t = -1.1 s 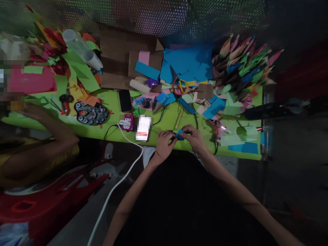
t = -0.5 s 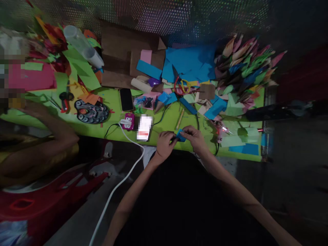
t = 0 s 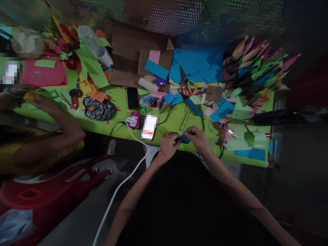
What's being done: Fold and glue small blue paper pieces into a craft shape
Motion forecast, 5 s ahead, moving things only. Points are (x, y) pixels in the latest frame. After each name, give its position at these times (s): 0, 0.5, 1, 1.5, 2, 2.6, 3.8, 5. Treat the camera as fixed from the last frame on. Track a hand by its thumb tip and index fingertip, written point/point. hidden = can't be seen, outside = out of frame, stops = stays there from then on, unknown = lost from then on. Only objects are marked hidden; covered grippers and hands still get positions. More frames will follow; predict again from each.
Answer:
small folded blue paper piece: (184, 138) (183, 135) (183, 137) (180, 132) (180, 132) (180, 133) (184, 136) (182, 133)

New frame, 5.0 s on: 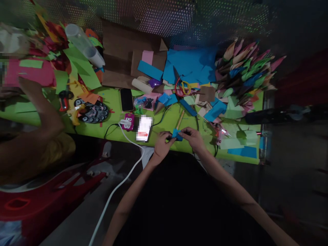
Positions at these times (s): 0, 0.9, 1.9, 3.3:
small folded blue paper piece: (177, 135) (174, 131) (170, 127) (171, 129)
left hand: (174, 136)/(173, 139) (171, 134)/(170, 136) (169, 135)/(170, 128) (164, 136)/(161, 123)
right hand: (178, 132)/(180, 134) (180, 130)/(179, 132) (172, 114)/(170, 112) (146, 96)/(147, 87)

